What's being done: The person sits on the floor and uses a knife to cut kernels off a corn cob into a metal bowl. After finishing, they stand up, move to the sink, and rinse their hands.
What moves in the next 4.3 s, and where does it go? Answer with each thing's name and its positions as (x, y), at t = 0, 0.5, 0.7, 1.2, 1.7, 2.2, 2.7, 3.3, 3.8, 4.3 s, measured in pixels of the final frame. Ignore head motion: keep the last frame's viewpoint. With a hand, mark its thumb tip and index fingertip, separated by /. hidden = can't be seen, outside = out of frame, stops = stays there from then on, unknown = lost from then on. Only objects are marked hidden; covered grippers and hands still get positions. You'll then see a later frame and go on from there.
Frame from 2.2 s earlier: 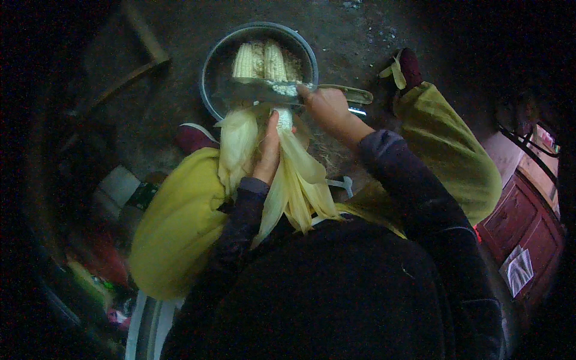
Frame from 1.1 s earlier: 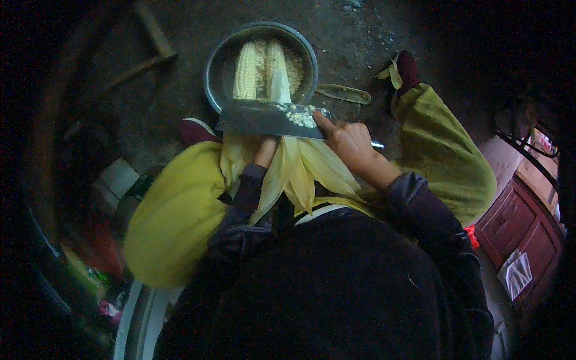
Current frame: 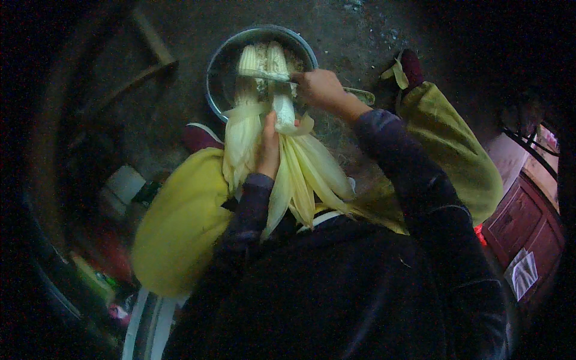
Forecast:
steel cleaver: (270, 76) (283, 114) (282, 127) (276, 120) (290, 72) (293, 93) (300, 104) (307, 114) (338, 97) (347, 97)
shaved corn cob with husk: (284, 110) (281, 94) (280, 98) (275, 98) (293, 119) (237, 151) (287, 137) (269, 104) (228, 105) (224, 150)
left hand: (272, 115)/(288, 116) (270, 115)/(282, 113) (271, 118)/(284, 116) (276, 127)/(288, 123) (286, 124)/(300, 125) (254, 162)/(247, 152) (277, 156)/(271, 133) (269, 121)/(257, 102) (243, 124)/(245, 118) (232, 157)/(233, 161)
right hand: (302, 91)/(294, 81) (330, 140)/(318, 115) (332, 147)/(322, 123) (320, 136)/(311, 115) (314, 97)/(320, 97) (325, 104)/(328, 93) (335, 107)/(338, 99) (335, 111)/(332, 103) (347, 107)/(352, 96) (348, 114)/(344, 120)

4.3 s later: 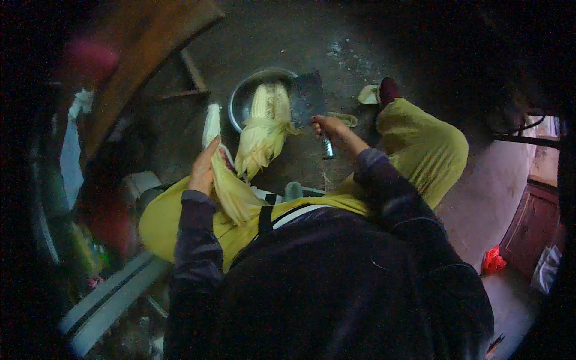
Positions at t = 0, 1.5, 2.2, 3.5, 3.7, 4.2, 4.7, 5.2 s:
steel cleaver: (311, 103) (305, 76) (297, 77) (249, 87) (240, 89) (226, 101) (228, 99) (228, 106)
shaved corn cob with husk: (212, 137) (230, 106) (212, 103) (206, 114) (223, 106) (215, 108) stops
left hand: (217, 142)/(218, 147) (236, 119)/(234, 117) (218, 117)/(217, 112) (217, 127)/(220, 125) (227, 127)/(231, 125) (222, 132)/(222, 130) (219, 136)/(219, 130) (220, 141)/(220, 134)
right hand: (313, 117)/(311, 123) (305, 91)/(307, 96) (298, 93)/(298, 93) (247, 102)/(258, 105) (238, 101)/(244, 110) (287, 102)/(290, 101) (316, 108)/(321, 109) (315, 102)/(317, 103)

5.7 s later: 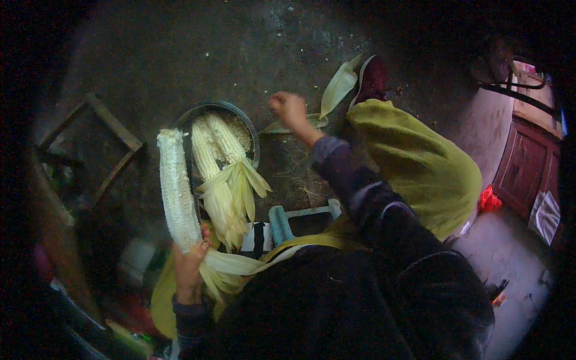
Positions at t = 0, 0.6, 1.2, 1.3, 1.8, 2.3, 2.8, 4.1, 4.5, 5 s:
steel cleaver: (191, 171) (188, 165) (181, 126) (181, 127) (186, 135) (188, 128) (188, 127) (191, 136) (191, 142) (188, 146)
shaved corn cob with husk: (179, 200) (176, 200) (182, 196) (183, 199) (193, 203) (184, 199) (185, 199) (173, 189) (170, 194) (165, 195)
left hand: (204, 245)/(198, 226) (203, 244)/(196, 227) (205, 241)/(202, 226) (204, 242)/(202, 227) (204, 236)/(204, 223) (202, 226)/(202, 214) (200, 227)/(203, 218) (209, 238)/(196, 215) (202, 235)/(196, 223) (203, 242)/(195, 223)
right hand: (273, 104)/(275, 100) (316, 91)/(321, 88) (296, 76)/(298, 74) (272, 67)/(272, 65) (211, 56)/(217, 52) (241, 53)/(240, 48) (287, 36)/(293, 35) (301, 55)/(305, 55) (332, 68)/(335, 68) (327, 65)/(334, 65)

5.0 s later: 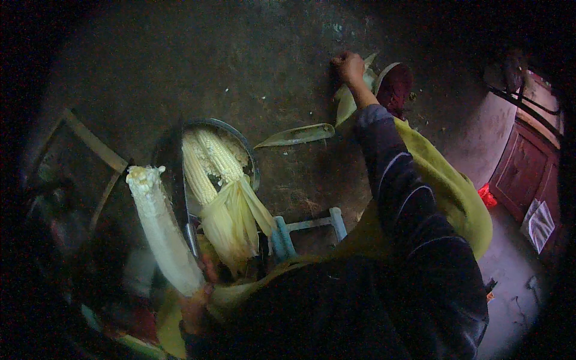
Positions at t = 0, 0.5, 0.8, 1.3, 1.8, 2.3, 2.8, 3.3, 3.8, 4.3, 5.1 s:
steel cleaver: (177, 180) (176, 179) (180, 178) (183, 184) (180, 184) (184, 198) (191, 208) (194, 217) (196, 198) (192, 212) (205, 259)
shaved corn cob with husk: (163, 238) (162, 239) (168, 237) (174, 237) (165, 237) (161, 240) (171, 249) (170, 257) (162, 246) (169, 252) (175, 273)
long narrow corn husk leaf: (296, 136) (296, 136) (296, 136) (296, 136) (296, 136) (296, 136) (296, 136) (296, 136) (303, 141) (286, 152) (304, 152)
left hand: (210, 286)/(197, 261) (197, 287)/(199, 261) (182, 271)/(197, 259) (179, 272)/(198, 258) (182, 278)/(200, 261) (217, 298)/(204, 270) (224, 305)/(209, 281) (223, 308)/(207, 280) (219, 295)/(205, 271) (211, 298)/(206, 274) (199, 292)/(198, 276)
right hand: (334, 60)/(341, 59) (344, 75)/(342, 70) (339, 69)/(332, 68) (249, 95)/(249, 90) (233, 94)/(232, 87) (291, 156)/(292, 153) (286, 148)/(287, 145) (305, 145)/(305, 144) (324, 126)/(326, 119) (298, 141)/(300, 142) (264, 147)/(258, 147)

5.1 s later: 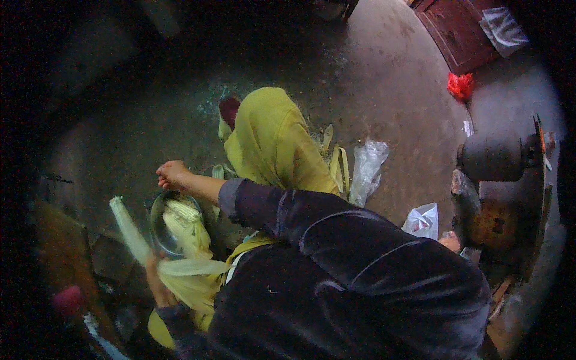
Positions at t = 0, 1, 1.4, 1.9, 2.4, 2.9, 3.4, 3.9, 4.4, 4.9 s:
steel cleaver: (149, 232) hidden hidden (133, 227) (94, 235) (43, 204) hidden hidden hidden hidden
shaved corn cob with husk: (133, 237) (147, 233) (159, 235) (140, 238) (106, 272) hidden hidden hidden hidden hidden
metal bowl of corn: (177, 223) (177, 223) (180, 213) (154, 164) (143, 132) (195, 122) hidden hidden hidden hidden
left hand: (151, 257)/(155, 252) (162, 259)/(164, 254) (165, 258)/(168, 252) (138, 262)/(141, 253) (114, 300)/(117, 293) unknown
right hand: (159, 172)/(158, 174) (207, 193)/(226, 195) (209, 202)/(221, 202) (198, 137)/(207, 134) (210, 156)/(215, 166) (265, 184)/(266, 196) (43, 109)/(49, 126) unknown

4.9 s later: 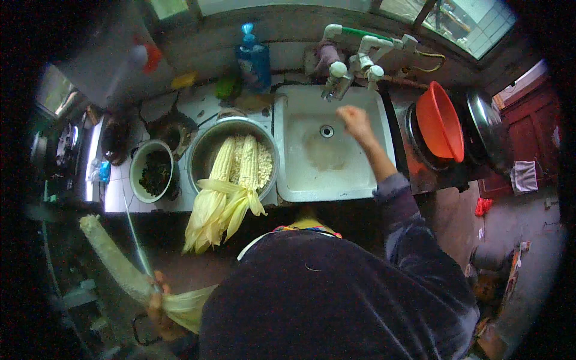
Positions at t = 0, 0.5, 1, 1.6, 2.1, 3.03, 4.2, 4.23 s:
steel cleaver: (133, 234) (141, 210) (147, 198) (161, 181) (161, 188) (149, 227) (148, 238) (151, 235)
shaved corn cob with husk: (120, 265) (140, 249) (132, 237) (134, 232) (135, 239) (137, 271) stops
white faucet handle: (338, 69) (332, 75) (329, 70) (326, 68) (329, 69) (336, 74) stops
left hand: (159, 300)/(148, 280) (172, 267)/(165, 252) (172, 273)/(166, 255) (180, 272)/(170, 249) (181, 274)/(165, 255) (186, 300)/(172, 282) (179, 303)/(169, 285) (179, 303)/(171, 284)
right hand: (334, 112)/(335, 119) (322, 80)/(341, 77) (323, 76)/(340, 69) (324, 76)/(338, 68) (325, 68)/(343, 66) (302, 113)/(300, 117) (323, 111)/(321, 111) (324, 110)/(322, 110)

